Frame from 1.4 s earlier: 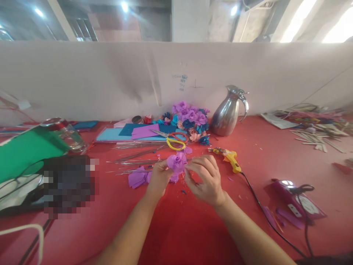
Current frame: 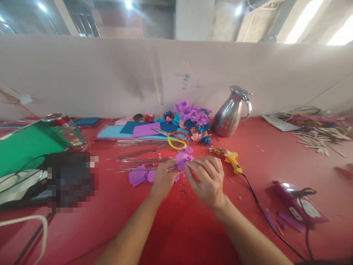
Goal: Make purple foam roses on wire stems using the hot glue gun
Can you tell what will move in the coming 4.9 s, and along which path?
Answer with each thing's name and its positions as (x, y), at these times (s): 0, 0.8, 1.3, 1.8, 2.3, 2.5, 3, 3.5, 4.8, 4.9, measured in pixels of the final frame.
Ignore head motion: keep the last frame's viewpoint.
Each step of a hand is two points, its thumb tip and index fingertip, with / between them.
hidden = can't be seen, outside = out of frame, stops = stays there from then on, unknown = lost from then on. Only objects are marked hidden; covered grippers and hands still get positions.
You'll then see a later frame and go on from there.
left hand: (184, 167)/(189, 165) (185, 167)/(187, 166) (185, 167)/(188, 164) (185, 166)/(189, 168) (183, 165)/(188, 167) (183, 164)/(187, 166) (182, 164)/(186, 167) (180, 165)/(184, 170) (181, 163)/(186, 166) (182, 163)/(186, 164)
right hand: (188, 167)/(187, 165) (189, 173)/(185, 173) (190, 171)/(186, 169) (192, 165)/(190, 163) (194, 164)/(190, 166) stops

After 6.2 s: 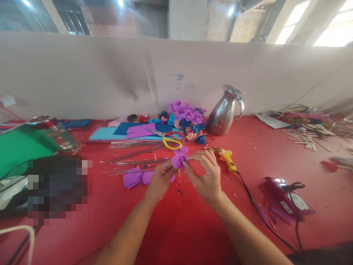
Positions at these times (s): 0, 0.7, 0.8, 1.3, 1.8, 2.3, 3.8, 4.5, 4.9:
purple foam rose: (179, 160) (177, 158) (176, 158) (180, 165) (182, 169) (182, 171) (183, 170) (176, 159) (176, 159)
thin wooden toothpick: hidden hidden hidden (185, 155) (190, 155) (188, 157) (193, 158) (193, 159) (191, 162)
left hand: (180, 164)/(184, 168) (175, 164)/(180, 165) (175, 164)/(180, 163) (179, 167)/(185, 164) (181, 170)/(187, 169) (182, 170)/(188, 170) (183, 171)/(186, 176) (178, 165)/(181, 161) (180, 165)/(180, 161)

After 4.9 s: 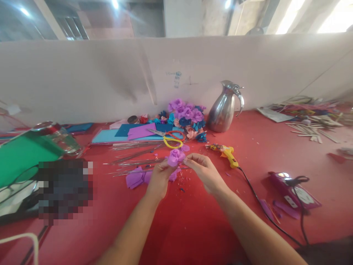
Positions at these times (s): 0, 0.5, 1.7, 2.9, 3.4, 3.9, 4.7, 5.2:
purple foam rose: (176, 158) (175, 156) (177, 163) (183, 167) (177, 160) (176, 160) (158, 149) (146, 144)
left hand: (181, 164)/(181, 160) (179, 163)/(178, 162) (182, 166)/(184, 166) (183, 167)/(184, 175) (178, 163)/(180, 169) (177, 163)/(180, 163) (163, 153)/(164, 151) (153, 148)/(153, 150)
right hand: (183, 158)/(183, 165) (185, 159)/(185, 164) (178, 171)/(172, 172) (186, 159)/(186, 164) (188, 161)/(188, 162) (189, 154)/(186, 157) (198, 151)/(196, 153) (200, 150)/(196, 150)

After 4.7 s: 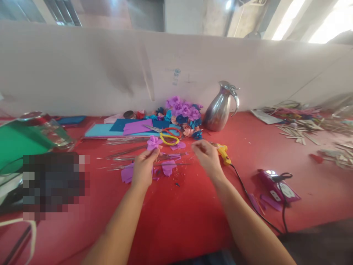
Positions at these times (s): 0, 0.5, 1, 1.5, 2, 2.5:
purple foam rose: (154, 144) (143, 139) (124, 138) (136, 141) (160, 154) (169, 158)
purple foam petal: hidden hidden hidden hidden (174, 150) (183, 163)
left hand: (160, 148)/(161, 147) (150, 143)/(150, 145) (132, 141)/(134, 148) (142, 144)/(144, 146) (177, 157)/(176, 155) (181, 164)/(178, 161)
right hand: (194, 147)/(192, 149) (196, 147)/(192, 147) (166, 172)/(164, 175) (187, 147)/(185, 149) (176, 161)/(179, 160) (196, 161)/(196, 162)

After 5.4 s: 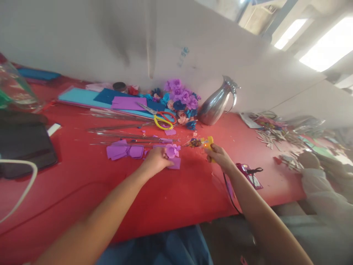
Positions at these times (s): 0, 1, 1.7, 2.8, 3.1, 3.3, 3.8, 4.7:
purple foam rose: (172, 151) (146, 130) (158, 127) (159, 130) (158, 132) (159, 132) (166, 134) (170, 133)
purple foam petal: (175, 163) (171, 132) (189, 124) (182, 132) (179, 133) (178, 134) (182, 132) hidden
left hand: (173, 164)/(175, 155) (167, 136)/(160, 137) (164, 133)/(160, 138) (164, 139)/(162, 141) (163, 139)/(160, 139) (164, 140)/(161, 138) (166, 142)/(163, 135) (170, 141)/(166, 130)
right hand: (203, 148)/(206, 153) (171, 137)/(172, 140) (192, 128)/(191, 129) (184, 132)/(177, 134) (182, 134)/(174, 136) (181, 135)/(173, 137) (181, 135)/(174, 138) (184, 132)/(173, 140)

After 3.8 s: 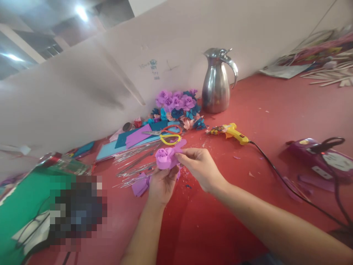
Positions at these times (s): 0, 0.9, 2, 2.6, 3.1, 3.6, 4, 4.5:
purple foam rose: (165, 158) (167, 157) (173, 161) (169, 162) (166, 169) (165, 159) (171, 153) (168, 156)
left hand: (172, 164)/(167, 157) (173, 163)/(165, 152) (172, 171)/(173, 161) (174, 170)/(172, 157) (172, 172)/(169, 163) (171, 167)/(170, 160) (176, 163)/(174, 157) (170, 162)/(169, 159)
right hand: (176, 155)/(172, 160) (176, 152)/(170, 165) (172, 172)/(174, 162) (168, 170)/(171, 173) (171, 173)/(169, 178) (169, 169)/(170, 172) (171, 163)/(174, 164) (170, 165)/(172, 167)

